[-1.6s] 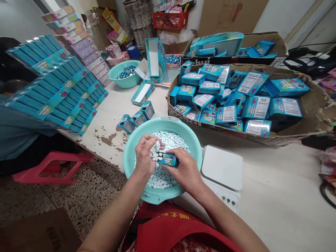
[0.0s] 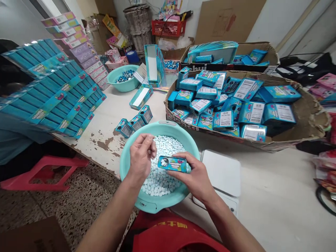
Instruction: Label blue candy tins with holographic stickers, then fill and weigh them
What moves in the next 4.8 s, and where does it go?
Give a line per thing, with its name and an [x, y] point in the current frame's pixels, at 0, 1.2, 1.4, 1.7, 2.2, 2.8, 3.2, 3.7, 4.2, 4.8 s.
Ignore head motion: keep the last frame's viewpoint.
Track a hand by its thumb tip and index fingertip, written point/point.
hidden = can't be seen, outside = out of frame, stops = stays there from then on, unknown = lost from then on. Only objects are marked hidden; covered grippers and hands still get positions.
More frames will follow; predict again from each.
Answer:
blue candy tin: [174, 165] [227, 165] stops
blue candy tin: [223, 120] [227, 111] [252, 93] [184, 124] [165, 157] [170, 158] [171, 157] [178, 157] [178, 156] [168, 163]
left hand: [154, 135]/[156, 139] [165, 166]/[164, 163] [152, 147]/[155, 147] [151, 147]/[149, 150] [151, 131]/[149, 137] [161, 135]/[160, 138] [166, 139]/[166, 146] [165, 162]/[163, 156] [160, 172]/[160, 171] [153, 138]/[153, 146]
right hand: [169, 170]/[173, 158] [228, 107]/[233, 111] [279, 82]/[279, 78] [202, 130]/[212, 112] [160, 162]/[164, 147] [165, 164]/[169, 144] [165, 163]/[169, 139] [174, 162]/[178, 141] [173, 161]/[176, 144] [162, 171]/[165, 148]

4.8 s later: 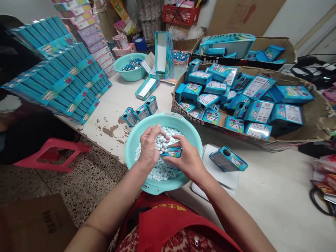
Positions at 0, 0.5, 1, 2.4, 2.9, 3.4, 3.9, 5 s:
blue candy tin: [172, 152] [175, 152] [173, 150] [266, 209] [275, 218] [276, 214] [273, 217] [271, 211]
left hand: [161, 125]/[159, 134] [169, 124]/[166, 129] [172, 123]/[169, 128] [226, 146]/[228, 151] [240, 147]/[243, 150] [174, 141]/[171, 136] [173, 162]/[174, 161] [239, 154]/[235, 154]
right hand: [166, 158]/[170, 137] [169, 154]/[174, 137] [169, 154]/[173, 135] [273, 205]/[277, 201] [288, 215]/[293, 210] [283, 211]/[292, 208] [280, 212]/[289, 212] [283, 207]/[287, 208]

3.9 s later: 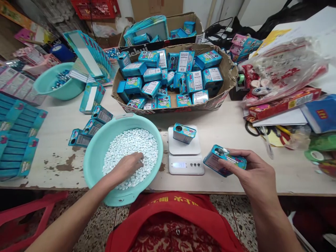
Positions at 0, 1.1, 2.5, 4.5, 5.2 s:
blue candy tin: [184, 133] [184, 133] [184, 133] [62, 152] [66, 154]
blue candy tin: [225, 161] [224, 157] [225, 157] [191, 136] [191, 136]
left hand: [142, 163]/[143, 161] [181, 128]/[179, 130] [175, 127]/[172, 128] [93, 142]/[92, 147] [138, 169]/[138, 171]
right hand: [221, 157]/[228, 153] [222, 152]/[228, 150] [223, 154]/[230, 151] [226, 143]/[229, 139] [213, 142]/[215, 139]

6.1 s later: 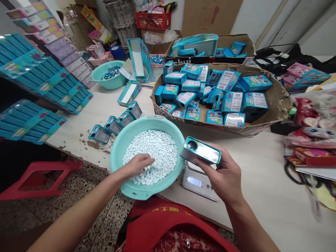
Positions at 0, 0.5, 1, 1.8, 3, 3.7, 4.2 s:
blue candy tin: [201, 153] [162, 162] [164, 164] [212, 158] [213, 160] [135, 101] [133, 111]
left hand: [155, 160]/[148, 166] [139, 130]/[143, 147] [139, 127]/[144, 146] [169, 160]/[168, 153] [175, 159]/[176, 149] [136, 103]/[129, 97] [136, 113]/[131, 103]
right hand: [196, 159]/[202, 147] [163, 167]/[161, 157] [161, 171]/[162, 161] [243, 163]/[247, 158] [213, 170]/[220, 160] [211, 131]/[215, 124] [209, 133]/[212, 131]

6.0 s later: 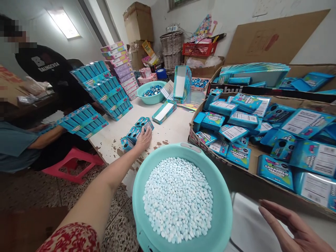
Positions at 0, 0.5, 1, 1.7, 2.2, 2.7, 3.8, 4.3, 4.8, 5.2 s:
blue candy tin: [127, 144] [125, 145] [129, 137] stops
blue candy tin: [233, 132] [233, 132] [233, 132] [228, 130] [251, 136] [201, 215] [193, 207] [194, 205] [207, 191] [197, 195]
left hand: [150, 139]/[155, 133] [143, 146]/[138, 138] [133, 142]/[124, 132] [181, 209]/[170, 183] [194, 217]/[193, 208] [169, 174]/[169, 182] [191, 174]/[186, 179] [187, 176]/[187, 178] unknown
right hand: [263, 209]/[263, 204] [268, 212]/[270, 207] [267, 149]/[265, 139] [225, 138]/[224, 121] [244, 145]/[254, 132] [193, 224]/[201, 209] [186, 215]/[192, 202] [188, 213]/[194, 200] [202, 198]/[211, 184] [193, 202]/[199, 190]

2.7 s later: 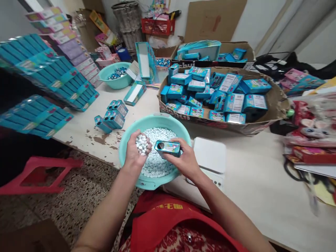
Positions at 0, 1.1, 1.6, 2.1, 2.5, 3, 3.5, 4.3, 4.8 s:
blue candy tin: [168, 148] [164, 148] [165, 147] [170, 133] [167, 142] [161, 151] [164, 147] [163, 148] [180, 148]
left hand: [143, 130]/[144, 136] [157, 123]/[156, 130] [154, 124]/[156, 128] unknown
right hand: [164, 153]/[168, 144] [160, 153]/[163, 145] [161, 152]/[164, 144] [167, 137]/[172, 128] [164, 146]/[168, 138] [157, 156]/[160, 146] [160, 151]/[163, 144] [159, 151]/[161, 144] [179, 153]/[184, 143]

